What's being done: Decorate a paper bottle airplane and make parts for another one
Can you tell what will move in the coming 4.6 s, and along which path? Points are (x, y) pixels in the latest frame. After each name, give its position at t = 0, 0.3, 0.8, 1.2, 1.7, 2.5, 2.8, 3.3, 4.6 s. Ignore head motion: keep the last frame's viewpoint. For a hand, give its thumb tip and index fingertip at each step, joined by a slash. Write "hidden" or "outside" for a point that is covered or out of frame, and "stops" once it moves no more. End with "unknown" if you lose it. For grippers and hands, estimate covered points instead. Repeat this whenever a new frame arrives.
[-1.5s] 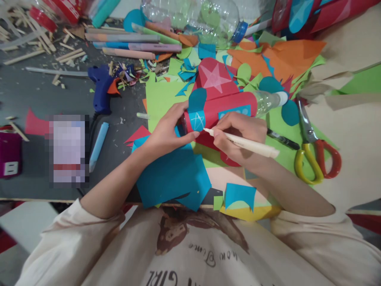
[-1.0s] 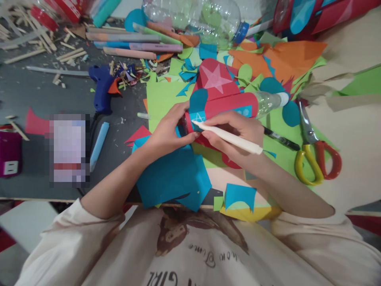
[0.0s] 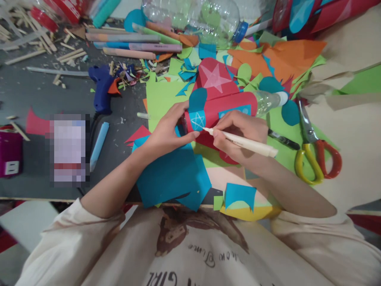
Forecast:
white acrylic marker: (241, 141) (250, 132) (236, 129) (236, 129) (236, 129) (243, 134) (244, 135) (245, 132) (228, 136)
right hand: (212, 131)/(221, 143) (217, 122)/(222, 127) (208, 124)/(210, 126) (208, 125)/(210, 127) (209, 125)/(211, 127) (213, 125)/(218, 133) (213, 126)/(220, 134) (214, 123)/(221, 133) (203, 136)/(203, 133)

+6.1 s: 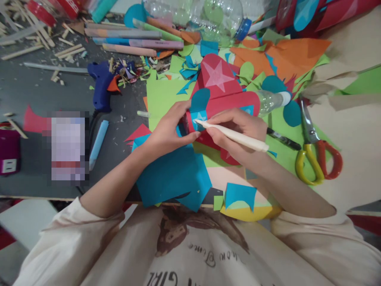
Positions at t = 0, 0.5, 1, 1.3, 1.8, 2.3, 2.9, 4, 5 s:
white acrylic marker: (233, 135) (237, 135) (239, 135) (240, 135) (242, 136) (242, 136) (241, 137) (237, 138) (244, 134)
right hand: (207, 133)/(206, 132) (208, 131)/(210, 134) (209, 131)/(211, 134) (210, 130)/(212, 133) (210, 130)/(216, 137) (210, 131)/(214, 137) (212, 130)/(216, 138) (209, 133)/(210, 140) (215, 126)/(218, 135)

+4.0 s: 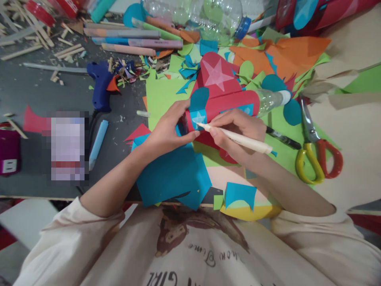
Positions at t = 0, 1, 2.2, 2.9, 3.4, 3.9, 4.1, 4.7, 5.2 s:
red paper bottle airplane: (229, 104) (229, 104) (229, 104) (229, 103) (229, 103) (227, 102) (225, 107) (227, 79) (221, 73)
white acrylic marker: (236, 137) (243, 134) (242, 137) (244, 135) (248, 134) (259, 123) (273, 120) (247, 136) (262, 125)
left hand: (197, 132)/(197, 106) (198, 132)/(197, 105) (199, 132)/(197, 106) (201, 132)/(197, 104) (200, 133)/(197, 105) (200, 133)/(197, 105) (203, 134)/(198, 105) (197, 129)/(186, 93) (208, 150)/(225, 123)
right hand: (208, 133)/(210, 140) (214, 125)/(217, 135) (213, 128)/(220, 139) (214, 126)/(222, 138) (215, 126)/(224, 138) (229, 112)/(231, 124) (268, 101)/(236, 96) (215, 147)/(244, 115) (223, 140)/(259, 105)

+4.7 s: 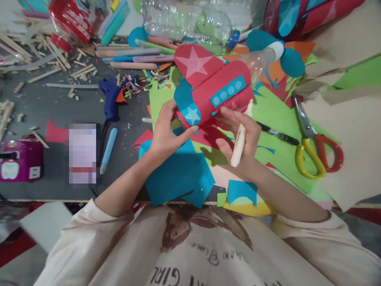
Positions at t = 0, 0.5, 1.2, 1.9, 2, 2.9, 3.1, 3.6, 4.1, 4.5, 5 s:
red paper bottle airplane: (220, 86) (214, 81) (198, 116) (196, 121) (196, 120) (196, 120) (193, 119) stops
white acrylic marker: (242, 135) (255, 124) (253, 122) (251, 114) (251, 113) (248, 114) (243, 115) (313, 111) (268, 127) (264, 128) (274, 127)
left hand: (197, 131)/(186, 100) (208, 150)/(221, 125) (161, 123)/(176, 113) (197, 140)/(203, 134) (197, 141)/(202, 135) (192, 145)/(202, 134) (187, 155)/(199, 137) (193, 145)/(207, 131) (196, 146)/(207, 131) stops
right hand: (214, 146)/(236, 117) (221, 139)/(251, 107) (229, 142)/(238, 105) (229, 118)/(237, 99) (229, 117)/(238, 99) (225, 120)/(235, 98) (223, 123)/(232, 99) (284, 105)/(268, 98) (234, 126)/(233, 123) (231, 125)/(226, 126) (240, 122)/(235, 125)

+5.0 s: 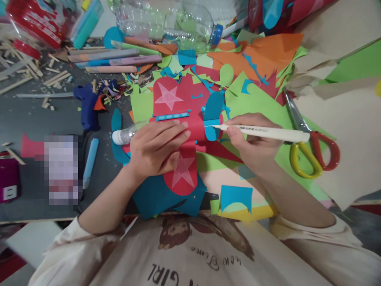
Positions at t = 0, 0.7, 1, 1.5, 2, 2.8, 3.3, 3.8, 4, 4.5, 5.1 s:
white acrylic marker: (262, 132) (276, 130) (270, 135) (263, 142) (259, 143) (246, 155) (244, 156) (251, 138) (250, 138) (250, 138) (251, 145)
right hand: (225, 127)/(221, 131) (239, 124)/(234, 127) (241, 126)/(241, 116) (228, 133)/(227, 132) (225, 133)/(226, 133) (217, 142)/(214, 144) (215, 145)/(213, 148) (220, 134)/(220, 128) (220, 133)/(220, 126) (220, 133)/(219, 129) (218, 139)/(217, 137)

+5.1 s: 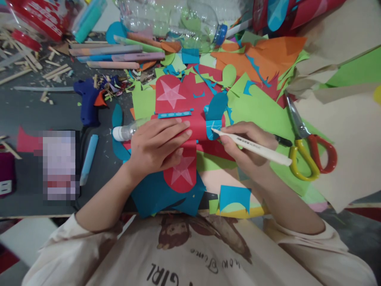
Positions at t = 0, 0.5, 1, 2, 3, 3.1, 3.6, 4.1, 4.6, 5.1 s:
white acrylic marker: (252, 145) (248, 152) (253, 139) (255, 157) (243, 152) (245, 153) (253, 156) (273, 152) (250, 141) (251, 143)
right hand: (219, 139)/(218, 136) (217, 142)/(215, 148) (222, 133)/(222, 128) (221, 140)/(224, 155) (215, 142)/(213, 141) (217, 142)/(215, 143) (221, 141)/(221, 150) (234, 139)/(235, 138) (221, 137)/(223, 132) (221, 137)/(222, 134)

